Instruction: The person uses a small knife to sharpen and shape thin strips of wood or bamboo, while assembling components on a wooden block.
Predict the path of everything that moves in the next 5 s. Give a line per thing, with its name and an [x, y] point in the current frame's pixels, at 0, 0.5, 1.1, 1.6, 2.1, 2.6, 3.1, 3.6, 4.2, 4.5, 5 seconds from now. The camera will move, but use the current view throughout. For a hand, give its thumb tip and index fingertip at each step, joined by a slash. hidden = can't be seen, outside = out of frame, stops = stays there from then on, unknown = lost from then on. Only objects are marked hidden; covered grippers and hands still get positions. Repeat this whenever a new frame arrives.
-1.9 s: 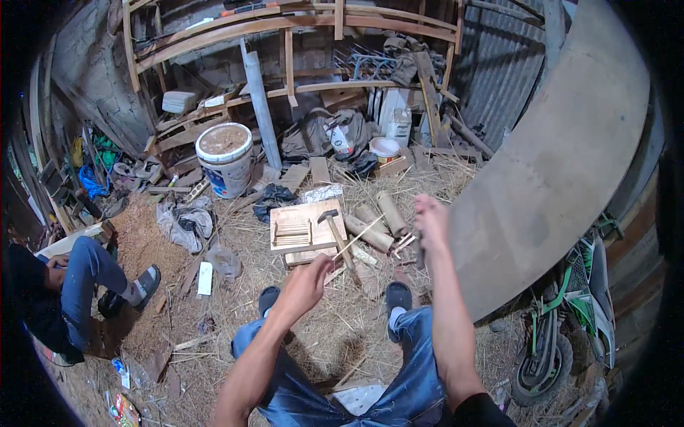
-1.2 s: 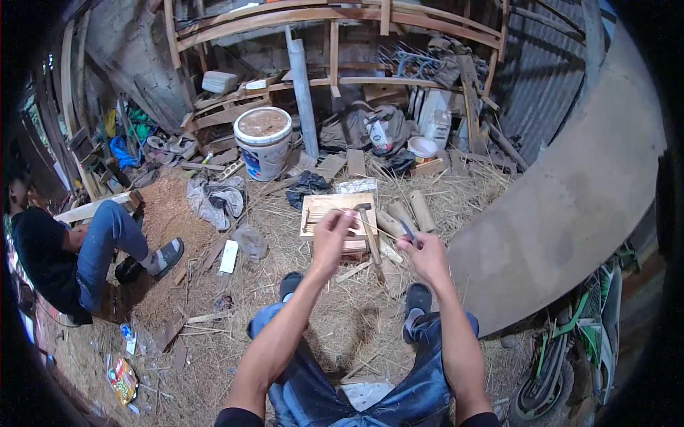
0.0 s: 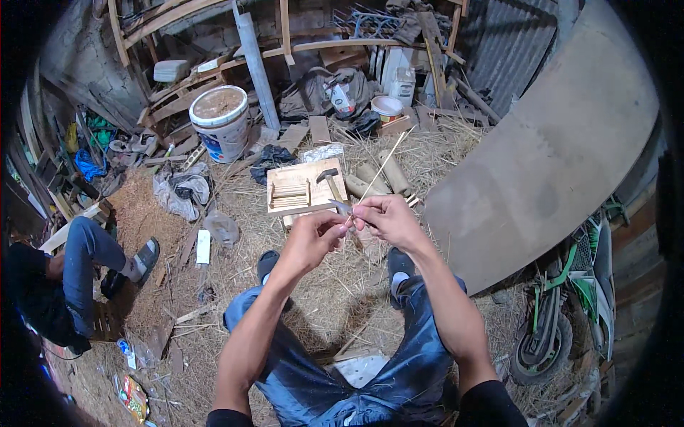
thin bamboo strip: [376, 176] [379, 189] [351, 163] [375, 179] [375, 194] [358, 179] [362, 173] [379, 184] [380, 195] [353, 186] [368, 181]
small knife with dark handle: [366, 217] [408, 200] hidden hidden [411, 211] [383, 206] [383, 197] [376, 212] [415, 199] [453, 208] [415, 214]
left hand: [347, 228]/[348, 226] [351, 231]/[348, 228] [329, 216]/[331, 213] [340, 229]/[342, 227] [342, 235]/[342, 233] [332, 223]/[330, 219] [335, 221]/[335, 216] [347, 230]/[346, 227] [347, 235]/[346, 233] [325, 229]/[325, 229] [338, 225]/[342, 227]
right hand: [358, 207]/[356, 216] [390, 179]/[386, 186] [395, 186]/[387, 188] [371, 193]/[364, 198] [385, 184]/[381, 190] [369, 205]/[370, 198] [376, 198]/[371, 191] [364, 202]/[362, 213] [396, 178]/[392, 183] [453, 165]/[442, 167] [363, 196]/[358, 201]

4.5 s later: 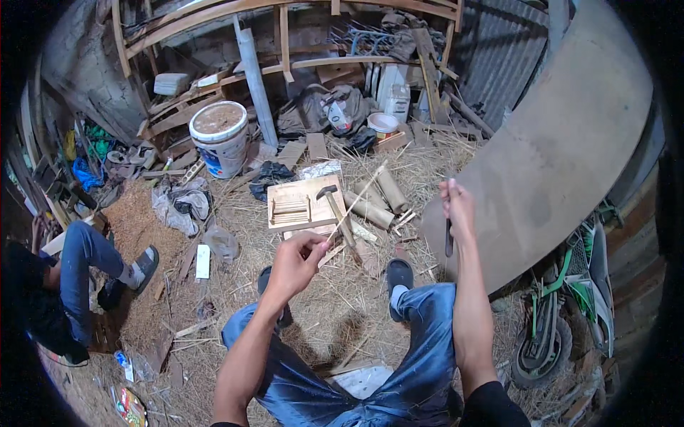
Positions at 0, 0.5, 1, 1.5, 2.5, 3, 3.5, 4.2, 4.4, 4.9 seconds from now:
thin bamboo strip: [355, 203] [369, 197] [375, 190] [375, 206] [373, 211] [367, 214] [371, 208] [349, 239] [348, 244] [344, 252]
small knife with dark handle: [449, 221] [413, 228] [367, 236] [369, 235] [405, 229] [408, 228] [408, 223] [384, 219] [375, 229] [372, 229]
left hand: [329, 244]/[328, 244] [342, 240]/[345, 241] [345, 242]/[346, 244] [345, 247]/[348, 249] [346, 250]/[345, 252] [328, 249]/[326, 245] [333, 245]/[332, 241] [352, 241]/[351, 238] [351, 240]/[352, 240] [346, 250]/[344, 250]
right hand: [448, 180]/[437, 182] [364, 212]/[359, 217] [357, 228]/[352, 231] [357, 229]/[355, 234] [385, 198]/[379, 202] [387, 199]/[383, 204] [389, 190]/[387, 198] [370, 207]/[366, 212] [358, 218]/[354, 224] [393, 195]/[388, 200]

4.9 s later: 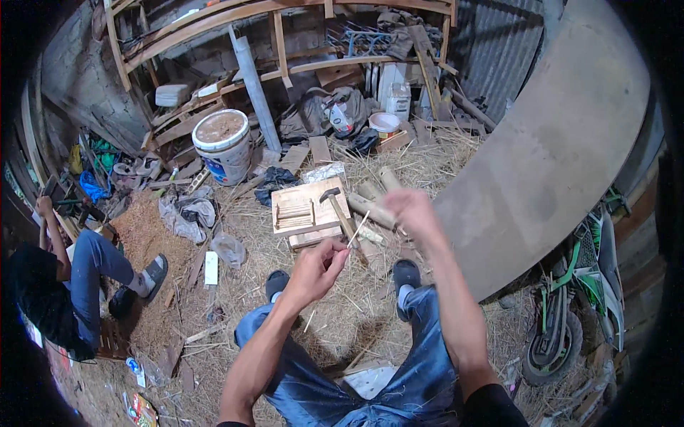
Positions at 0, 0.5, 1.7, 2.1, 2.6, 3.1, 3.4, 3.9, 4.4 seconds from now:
thin bamboo strip: [344, 254] [337, 243] [343, 239] [346, 250] [348, 253] stops
small knife with dark handle: [372, 230] [369, 229] [372, 231] [392, 225] [394, 227] [387, 233] [379, 235] [382, 232] hidden
left hand: [346, 252]/[345, 252] [343, 242]/[340, 239] [346, 239]/[347, 236] [351, 246]/[351, 245] [354, 252]/[351, 251] [349, 248]/[350, 248] [348, 249]/[348, 245] [350, 254]/[350, 250] [352, 255]/[351, 252]
right hand: [393, 195]/[388, 200] [360, 223]/[361, 224] [356, 223]/[360, 224] [381, 205]/[373, 215] [374, 214]/[372, 224] [372, 221]/[369, 199] [361, 232]/[368, 194] [368, 224]/[366, 203] [397, 200]/[394, 189]

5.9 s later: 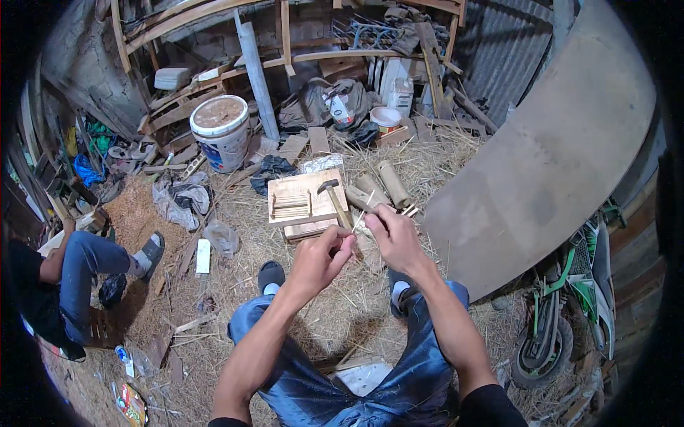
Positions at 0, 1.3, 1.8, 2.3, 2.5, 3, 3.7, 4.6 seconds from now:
thin bamboo strip: [345, 241] [375, 218] [376, 201] [380, 190] [379, 198] [373, 191] [377, 211] [360, 187]
small knife with dark handle: [383, 221] [418, 216] [384, 231] [368, 230] [369, 227] [380, 231] [438, 216] [416, 216]
left hand: [350, 243]/[348, 239] [348, 241]/[345, 238] [346, 234]/[345, 232] [344, 233]/[344, 232] [346, 236]/[345, 233] [340, 234]/[338, 233] [337, 243]/[337, 246] [327, 231]/[331, 238]
right hand: [372, 217]/[371, 222] [412, 187]/[409, 193] [358, 215]/[361, 216] [357, 222]/[348, 223] [360, 218]/[356, 226] [372, 211]/[364, 212] [435, 175]/[426, 174] [394, 193]/[394, 198]

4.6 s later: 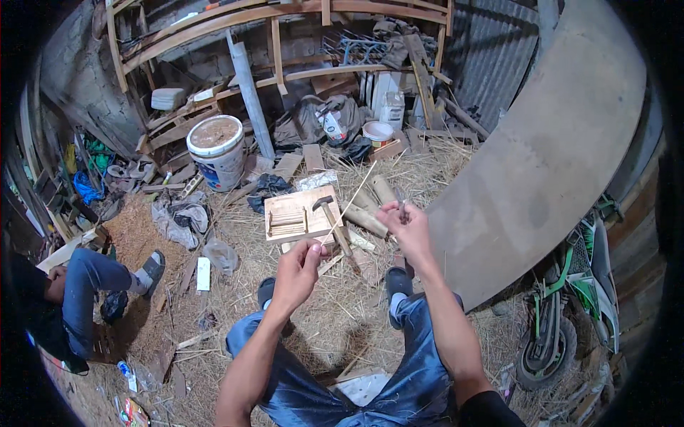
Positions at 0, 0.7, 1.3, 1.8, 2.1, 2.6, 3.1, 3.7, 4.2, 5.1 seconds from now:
thin bamboo strip: [348, 204] [356, 214] [361, 225] [285, 179] [271, 199] [365, 231] [323, 244] [335, 243] [341, 248] [335, 255]
small knife with dark handle: [405, 228] [382, 248] [412, 236] [360, 245] [365, 245] [404, 233] [384, 210] [366, 234] [391, 213] [387, 224]
left hand: [318, 247]/[323, 254] [326, 250]/[325, 249] [319, 254]/[318, 252] [313, 220]/[317, 220] [312, 221]/[314, 222] [334, 262]/[335, 257] [325, 238]/[332, 224] [329, 247]/[336, 225] [338, 247]/[345, 228] [334, 257]/[344, 231]
right hand: [383, 208]/[384, 213] [367, 211]/[361, 217] [400, 200]/[395, 203] [340, 234]/[340, 234] [342, 241]/[342, 242] [400, 196]/[397, 199] [378, 212]/[369, 217] [351, 236]/[349, 228] [366, 214]/[365, 207] [366, 221]/[365, 194]

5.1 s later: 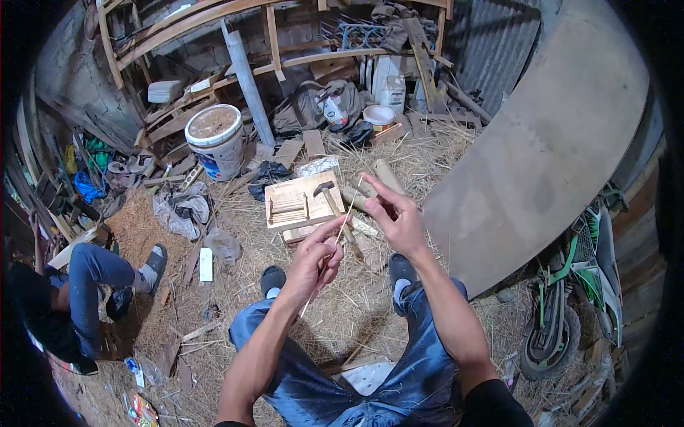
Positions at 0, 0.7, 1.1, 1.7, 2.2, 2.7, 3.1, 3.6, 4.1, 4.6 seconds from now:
small knife with dark handle: [389, 209] [371, 215] [368, 221] [386, 208] [370, 217] [372, 210] [374, 211] [375, 211] [378, 207] [392, 201]
right hand: [368, 206]/[366, 178] [359, 218]/[356, 192] [356, 226]/[354, 194] [367, 207]/[368, 178] [353, 221]/[354, 185] [356, 212]/[355, 186] [362, 210]/[358, 192] [360, 212]/[356, 193] [361, 213]/[356, 191] [374, 193]/[372, 174]

